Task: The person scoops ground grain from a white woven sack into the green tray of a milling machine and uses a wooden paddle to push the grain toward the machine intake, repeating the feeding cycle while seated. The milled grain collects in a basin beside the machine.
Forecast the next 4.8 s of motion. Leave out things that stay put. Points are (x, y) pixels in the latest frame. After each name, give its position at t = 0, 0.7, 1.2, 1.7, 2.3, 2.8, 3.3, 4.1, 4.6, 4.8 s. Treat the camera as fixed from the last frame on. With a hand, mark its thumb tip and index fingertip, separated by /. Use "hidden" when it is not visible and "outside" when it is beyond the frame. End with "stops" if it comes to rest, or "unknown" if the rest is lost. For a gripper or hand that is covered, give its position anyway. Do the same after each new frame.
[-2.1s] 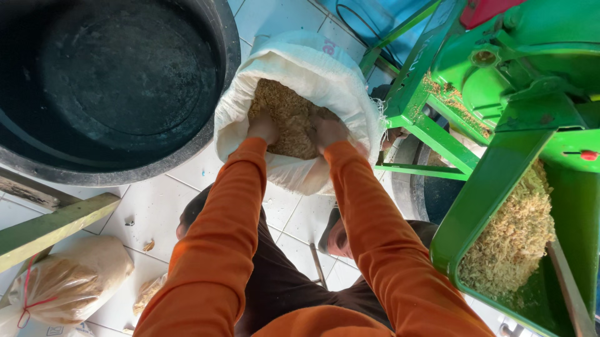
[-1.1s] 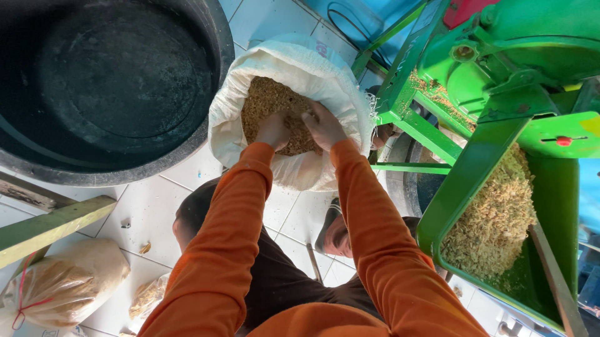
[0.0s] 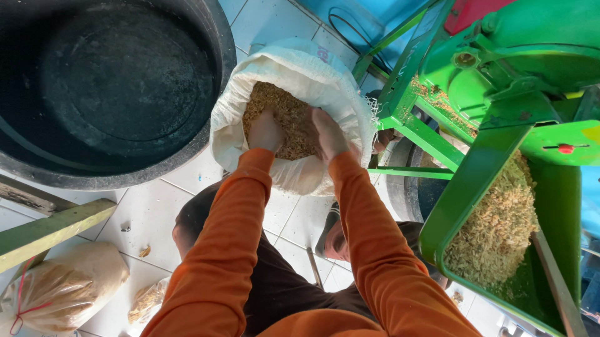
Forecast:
left hand: (280, 122)/(278, 114) (270, 124)/(268, 112) (284, 122)/(281, 118) (264, 125)/(261, 119) (267, 114)/(264, 106) (268, 104)/(264, 105) (282, 124)/(288, 131) (287, 124)/(293, 120) (288, 128)/(286, 118) (288, 131)/(285, 119)
right hand: (318, 108)/(307, 105) (293, 114)/(294, 109) (291, 120)/(300, 115) (270, 107)/(268, 99) (302, 128)/(303, 123) (307, 137)/(306, 130) (301, 144)/(303, 134) (309, 128)/(312, 122) (296, 134)/(298, 132) (303, 131)/(306, 127)

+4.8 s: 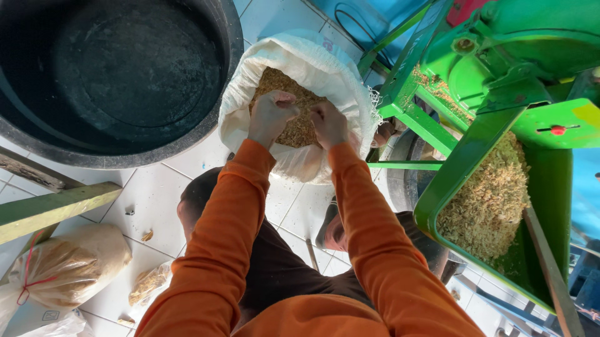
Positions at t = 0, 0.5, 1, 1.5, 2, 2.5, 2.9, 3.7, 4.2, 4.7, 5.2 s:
handful of ground grain: hidden hidden hidden hidden (297, 105) (306, 103) (313, 101) outside (513, 191) hidden hidden
left hand: (296, 111)/(293, 100) (319, 129)/(321, 120) (328, 204)/(331, 202) (282, 111)/(273, 102) (294, 100)/(289, 97) (302, 98)/(298, 90) (310, 92)/(302, 82) outside outside/(543, 135) outside/(593, 88) (570, 113)/(530, 90)
right hand: (310, 114)/(312, 111) (326, 126)/(328, 120) (350, 195)/(351, 189) (300, 117)/(315, 104) (305, 99)/(302, 98) (318, 100)/(315, 96) (324, 100)/(320, 87) outside (545, 181)/(538, 171) (582, 207)/(578, 184) (500, 234)/(510, 217)

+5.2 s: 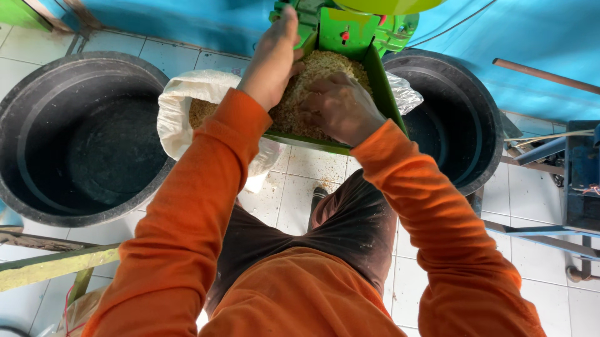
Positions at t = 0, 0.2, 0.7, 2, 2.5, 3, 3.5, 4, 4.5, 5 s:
wooden paddle: hidden hidden hidden (399, 133) (414, 103) (390, 104) (385, 108) (375, 103) (385, 112) (393, 109)
left hand: (292, 20)/(293, 22) (284, 70)/(294, 61) (278, 86)/(279, 95) (326, 83)/(319, 63) (322, 81)/(315, 62) (323, 84)/(315, 64) (324, 86)/(316, 67) stops
right hand: (306, 115)/(306, 101) (315, 109)/(316, 102) (321, 76)/(323, 77) (396, 158)/(402, 129) (425, 101)/(441, 105) (385, 114)/(394, 109) (389, 121)/(396, 115) (381, 125)/(388, 115) (397, 126)/(404, 125) (403, 125)/(409, 115)

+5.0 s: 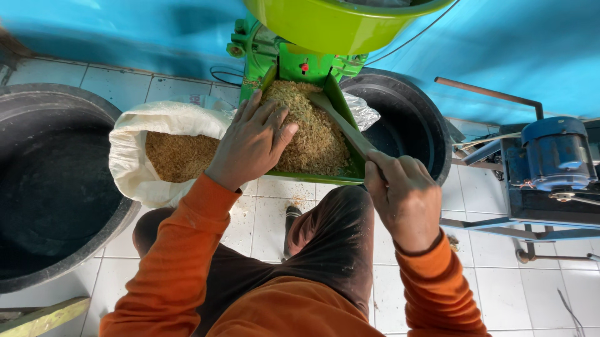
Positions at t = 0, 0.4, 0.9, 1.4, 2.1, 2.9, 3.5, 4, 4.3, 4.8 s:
wooden paddle: (356, 139) (350, 145) (341, 136) (383, 160) (343, 137) (346, 139) (354, 146) (371, 150) (350, 139) (349, 145)
right hand: (372, 166)/(377, 156) (359, 166)/(363, 158) (350, 164)/(355, 153) (411, 198)/(418, 182) (355, 170)/(359, 156) (355, 166)/(358, 153) (370, 174)/(373, 162) (390, 178)/(394, 166) (365, 169)/(368, 157) (355, 168)/(360, 157)

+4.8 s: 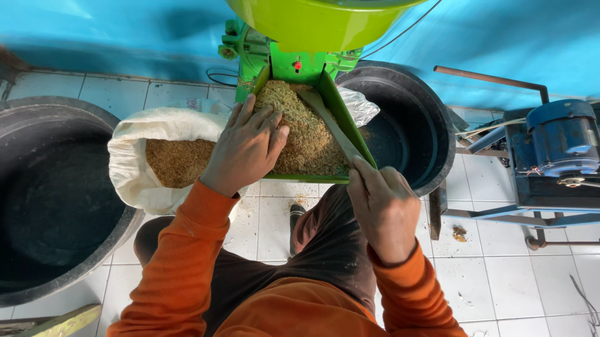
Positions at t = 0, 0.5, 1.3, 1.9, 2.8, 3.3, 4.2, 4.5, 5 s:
wooden paddle: (344, 142) (340, 133) (366, 149) (335, 134) (391, 155) (350, 144) (361, 142) (386, 162) (350, 142)
left hand: (285, 131)/(277, 115) (283, 130)/(275, 115) (283, 131)/(276, 117) (282, 131)/(275, 118) (281, 132)/(274, 120) (281, 131)/(274, 120) stops
right hand: (351, 165)/(356, 154) (354, 158)/(357, 146) (393, 186)/(395, 172) (345, 158)/(350, 143) (407, 177)/(408, 162) (364, 169)/(367, 156) (377, 166)/(380, 153) (411, 191)/(414, 175) (357, 165)/(360, 152)

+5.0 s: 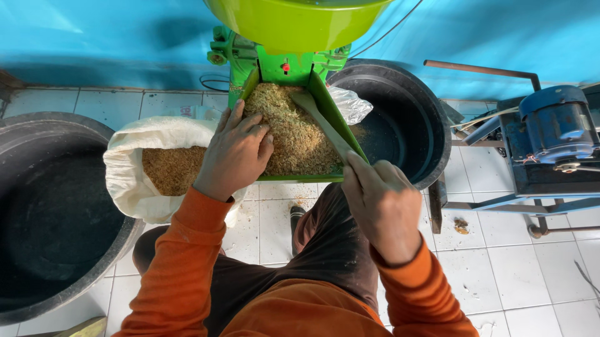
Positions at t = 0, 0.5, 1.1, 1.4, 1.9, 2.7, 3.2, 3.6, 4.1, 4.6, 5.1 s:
wooden paddle: (338, 142) (354, 148) (383, 152) (384, 154) (383, 154) (389, 152) (395, 159) (356, 145) (339, 137) (343, 136) (359, 150)
left hand: (268, 139)/(264, 130) (254, 107)/(260, 105) (279, 91)/(280, 95) (277, 85)/(278, 87) (280, 98)/(277, 92) (274, 106)/(275, 103) (271, 107)/(270, 116) (94, 221)/(93, 221) (134, 331)/(120, 329) (131, 225)/(100, 216) (269, 129)/(258, 105)
right hand: (346, 165)/(349, 152) (378, 177)/(381, 165) (419, 188)/(424, 169) (423, 187)/(426, 170) (417, 184)/(421, 168) (430, 186)/(435, 171) (442, 197)/(445, 182) (372, 169)/(375, 157) (347, 156)/(351, 144) (364, 162)/(367, 149) (379, 173)/(381, 158)

